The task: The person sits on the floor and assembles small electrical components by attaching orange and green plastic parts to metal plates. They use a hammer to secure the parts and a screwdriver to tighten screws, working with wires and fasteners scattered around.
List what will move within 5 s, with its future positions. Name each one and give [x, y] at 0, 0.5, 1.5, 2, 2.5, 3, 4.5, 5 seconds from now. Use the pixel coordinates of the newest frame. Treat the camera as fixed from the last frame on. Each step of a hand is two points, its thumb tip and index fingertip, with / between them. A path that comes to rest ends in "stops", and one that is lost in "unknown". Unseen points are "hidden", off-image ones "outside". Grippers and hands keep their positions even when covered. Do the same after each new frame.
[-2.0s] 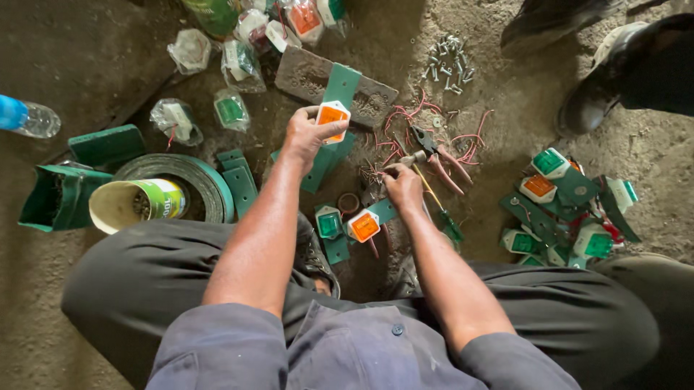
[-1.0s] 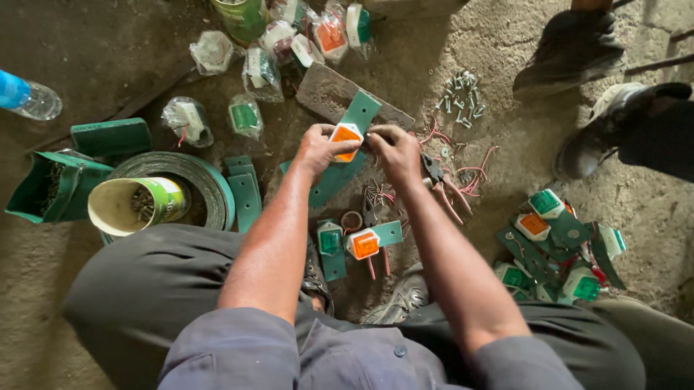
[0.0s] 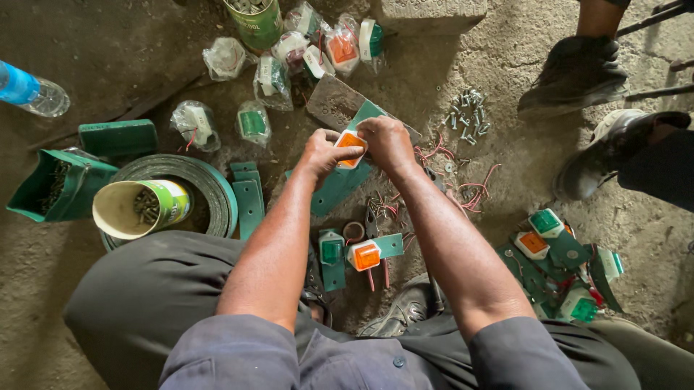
orange marker light on green mounting strip: [351, 144] [352, 145] [352, 145] [353, 141] [353, 141] [351, 143] [358, 144] [384, 137]
small ball-peen hammer: [427, 219] [427, 219] [401, 145] [393, 129] [401, 127] [384, 139] [426, 263] [426, 263]
long screwdriver with yellow shaft and green handle: hidden hidden hidden hidden hidden hidden [424, 216] [450, 170]
left hand: [360, 151]/[341, 137] [360, 148]/[342, 138] [361, 144]/[351, 141] [361, 143]/[351, 141] [361, 145]/[351, 141] [361, 144]/[350, 140] [363, 148]/[347, 133] [386, 144]/[388, 124]
right hand: [361, 133]/[360, 128] [404, 147]/[404, 139] [404, 163]/[398, 153] [397, 153]/[397, 138] [397, 156]/[399, 138] [390, 151]/[391, 136] [421, 225]/[424, 220] [433, 188]/[446, 169]

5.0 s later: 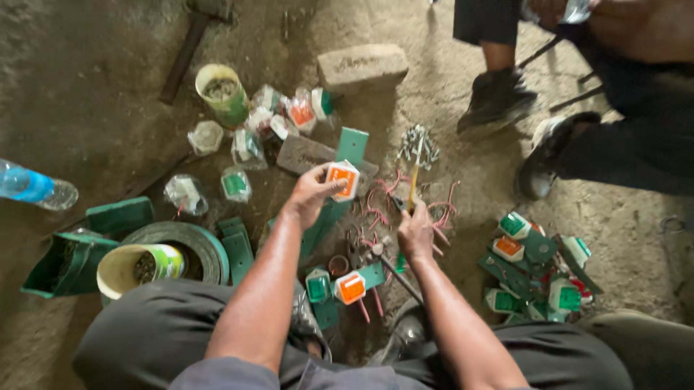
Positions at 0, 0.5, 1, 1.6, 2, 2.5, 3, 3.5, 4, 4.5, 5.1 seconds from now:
orange marker light on green mounting strip: [344, 177] [374, 149] [390, 129] [425, 132] [431, 135] [430, 139] [427, 143] [426, 143] [423, 144] [429, 141] [431, 141]
long screwdriver with yellow shaft and green handle: [412, 195] [376, 172] [375, 160] [348, 174] [347, 196] [350, 204] [350, 209] [349, 204] [348, 215] [345, 198] [349, 213]
left hand: [346, 182]/[346, 166] [384, 173]/[374, 145] [370, 176]/[370, 187] [304, 232]/[299, 202] [304, 250]/[302, 228] [307, 255]/[307, 230] [310, 252]/[311, 230] [312, 246]/[310, 229] [305, 235]/[316, 236] [309, 245]/[304, 220] [306, 241]/[309, 229]
right hand: [402, 214]/[410, 195] [379, 153]/[361, 155] [405, 115]/[389, 110] [407, 135]/[426, 120] [412, 140]/[436, 121] [406, 142]/[436, 122] [404, 146]/[430, 128] [401, 146]/[429, 134] [402, 144]/[429, 133] [404, 141]/[434, 133] [408, 140]/[439, 131]

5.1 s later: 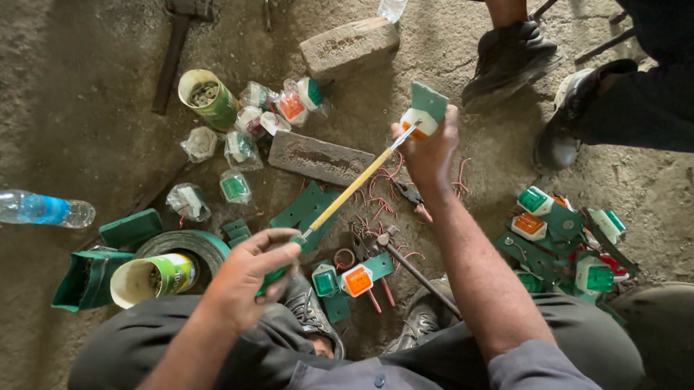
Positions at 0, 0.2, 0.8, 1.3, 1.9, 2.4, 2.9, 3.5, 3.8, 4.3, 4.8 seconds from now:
orange marker light on green mounting strip: [421, 121] [424, 120] [423, 119] [429, 119] [426, 118] [428, 118] [417, 129] [365, 149] [368, 151] [353, 132] [297, 149]
long screwdriver with yellow shaft and green handle: [332, 208] [328, 198] [329, 200] [335, 201] [332, 197] [330, 197] [336, 215] [305, 235] [316, 228] [315, 214] [318, 236]
left hand: [288, 241]/[294, 228] [290, 250]/[289, 227] [297, 245]/[300, 225] [299, 244]/[297, 228] [304, 245]/[302, 222] [297, 249]/[299, 223] [310, 261]/[307, 233] [329, 216]/[308, 155] [376, 178]/[365, 122] [359, 141]/[351, 108] [306, 142]/[301, 131]
right hand: [396, 123]/[427, 109] [396, 124]/[427, 110] [397, 124]/[428, 110] [402, 120]/[433, 107] [401, 121]/[434, 107] [399, 121]/[435, 107] [390, 131]/[424, 113] [342, 163]/[376, 131] [350, 168]/[374, 134] [354, 197]/[370, 173] [323, 301]/[321, 293]

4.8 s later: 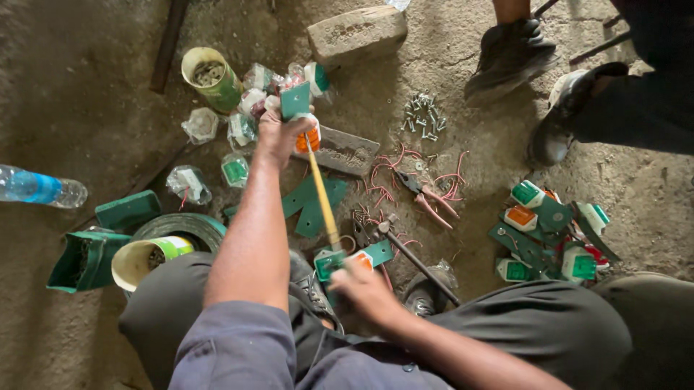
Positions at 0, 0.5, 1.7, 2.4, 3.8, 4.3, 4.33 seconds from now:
orange marker light on green mounting strip: [305, 129] [314, 158] [309, 158] [309, 157] [304, 161] stops
long screwdriver with yellow shaft and green handle: [327, 213] [380, 201] [369, 202] [369, 197] [362, 199] stops
left hand: [314, 122]/[309, 111] [317, 123]/[315, 140] [318, 117]/[308, 141] [314, 117]/[309, 141] [306, 117]/[300, 143] stops
right hand: [334, 276]/[330, 269] [407, 232]/[402, 209] [402, 229]/[398, 210] [393, 232]/[389, 214] [388, 232]/[387, 210] [389, 232]/[383, 212] [387, 231]/[382, 212]

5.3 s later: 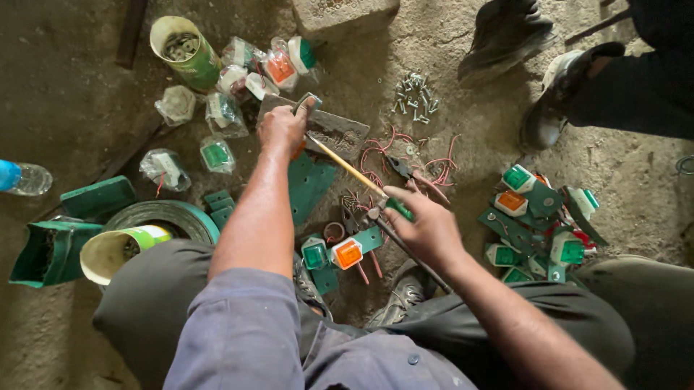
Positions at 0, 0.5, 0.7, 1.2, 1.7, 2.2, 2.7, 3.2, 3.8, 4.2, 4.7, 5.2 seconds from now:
long screwdriver with yellow shaft and green handle: [367, 182] [366, 183] [363, 180] [365, 176] [366, 174] [361, 179] [357, 187] [359, 184] [352, 190] [354, 186] [357, 176] [359, 171]
left hand: [314, 98]/[297, 118] [311, 98]/[296, 119] [309, 98]/[294, 120] [303, 97]/[295, 121] [300, 95]/[294, 118] [301, 95]/[293, 114] [300, 97]/[291, 116] [301, 96]/[291, 111] [297, 100]/[288, 116] [298, 96]/[288, 112] [293, 94]/[281, 116] [290, 95]/[281, 114]
right hand: [391, 210]/[386, 190] [395, 204]/[389, 190] [388, 207]/[385, 189] [389, 207]/[386, 186] [388, 204]/[391, 184] [386, 205]/[379, 185] [381, 205]/[373, 193] [383, 196]/[370, 192] [381, 200]/[370, 194] [379, 205]/[370, 193] [380, 208]/[372, 185] [383, 201]/[380, 179]

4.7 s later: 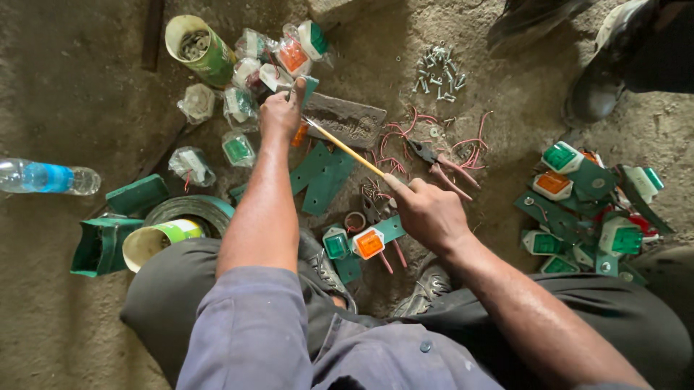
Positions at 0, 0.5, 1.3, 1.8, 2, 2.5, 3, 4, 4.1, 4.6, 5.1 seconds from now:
orange marker light on green mounting strip: [301, 125] [304, 121] [324, 82] [385, 136] [381, 159] [370, 137] [293, 92] [288, 90] [288, 89] [293, 91] [295, 92]
long screwdriver with yellow shaft and green handle: [369, 166] [372, 160] [421, 135] [428, 110] [425, 112] [424, 113] [375, 142] [371, 151] stops
left hand: [305, 80]/[295, 103] [301, 81]/[295, 102] [283, 63]/[295, 58] [356, 147]/[371, 124] [363, 134]/[379, 137] [385, 143]/[376, 123] [307, 101]/[281, 83] [305, 97]/[281, 78] [304, 98]/[281, 78] [305, 95]/[282, 77] [313, 105]/[287, 73]
right hand: [393, 199]/[384, 175] [397, 191]/[394, 168] [403, 166]/[407, 163] [410, 137]/[404, 135] [404, 145]/[405, 133] [410, 150]/[413, 131] [401, 181]/[402, 161] [396, 187]/[396, 164] [394, 187]/[395, 164] [395, 188]/[393, 169] [400, 188]/[398, 164]

